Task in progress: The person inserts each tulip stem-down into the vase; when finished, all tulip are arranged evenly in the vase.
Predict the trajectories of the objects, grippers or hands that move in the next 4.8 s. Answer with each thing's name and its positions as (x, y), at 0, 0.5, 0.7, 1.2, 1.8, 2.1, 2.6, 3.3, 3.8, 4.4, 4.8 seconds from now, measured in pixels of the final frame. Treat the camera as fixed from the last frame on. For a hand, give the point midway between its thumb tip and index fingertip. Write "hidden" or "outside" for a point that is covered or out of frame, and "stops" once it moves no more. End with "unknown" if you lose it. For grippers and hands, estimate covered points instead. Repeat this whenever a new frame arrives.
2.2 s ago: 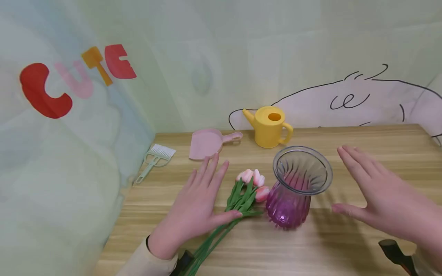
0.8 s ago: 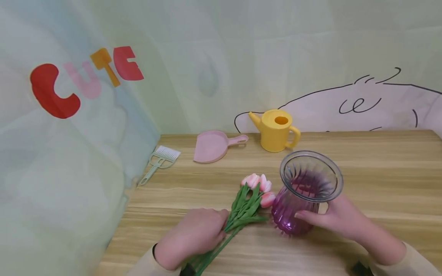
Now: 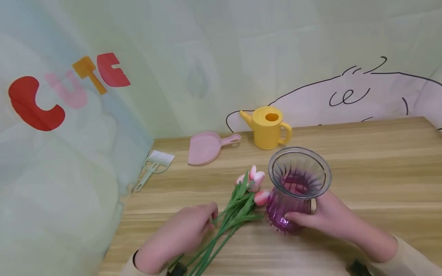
pink tulip with open petals: (229, 209) (227, 185) (224, 169) (222, 144) (218, 131) (204, 121) (190, 115) (202, 90) (212, 83) (258, 113) (277, 122)
left hand: (208, 221) (205, 200) (205, 188) (209, 169) (213, 166) (216, 159) (216, 155) (235, 136) (244, 126) (267, 146) (275, 152)

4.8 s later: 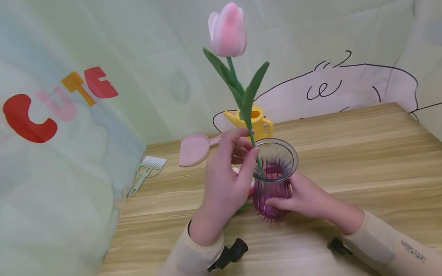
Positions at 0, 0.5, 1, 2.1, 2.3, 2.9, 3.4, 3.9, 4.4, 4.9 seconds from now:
pink tulip with open petals: (247, 117) (256, 123) (264, 130) (267, 136) (267, 135) (267, 139) (270, 145) (285, 157) (273, 146) (268, 147)
left hand: (245, 142) (250, 145) (253, 150) (257, 154) (257, 155) (259, 154) (261, 158) (262, 159) (261, 158) (258, 160)

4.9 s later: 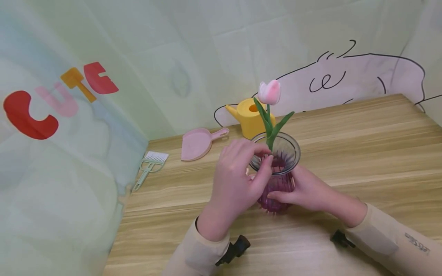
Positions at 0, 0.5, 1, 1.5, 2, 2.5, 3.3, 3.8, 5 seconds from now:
pink tulip with closed bud: hidden hidden hidden (227, 205) (227, 205) (227, 205) (219, 204) (218, 198) (223, 146)
left hand: (259, 155) (242, 150) (224, 162) (213, 186) (213, 207) (209, 215) (205, 215) (207, 205) (216, 166)

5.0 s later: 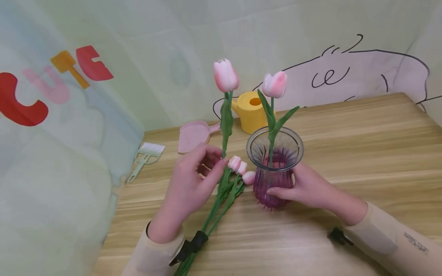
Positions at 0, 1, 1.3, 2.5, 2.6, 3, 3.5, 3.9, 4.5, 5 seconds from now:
pink tulip with closed bud: (225, 140) (166, 115) (137, 124) (200, 103) (215, 104) (253, 116) (274, 129) (281, 134) (284, 137) (284, 137)
left hand: (216, 160) (183, 136) (164, 135) (217, 120) (227, 123) (253, 132) (265, 141) (268, 146) (269, 144) (263, 145)

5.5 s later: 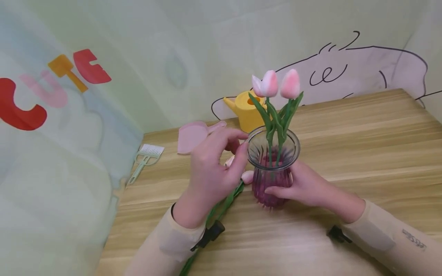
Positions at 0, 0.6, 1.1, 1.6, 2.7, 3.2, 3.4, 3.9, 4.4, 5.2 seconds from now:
pale pink tulip: hidden (221, 194) (221, 194) (221, 194) (214, 191) (207, 173) (209, 171) (209, 162) (210, 159) (193, 139)
left hand: (236, 141) (210, 165) (208, 191) (207, 205) (202, 202) (198, 191) (199, 189) (201, 182) (204, 179) (197, 159)

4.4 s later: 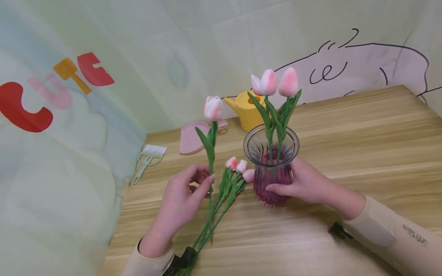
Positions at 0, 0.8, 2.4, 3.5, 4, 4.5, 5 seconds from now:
pale pink tulip: (211, 157) (194, 137) (171, 65) (230, 93) (237, 113) (243, 119) (257, 131)
left hand: (205, 177) (198, 157) (194, 87) (234, 111) (242, 125) (247, 132) (249, 129)

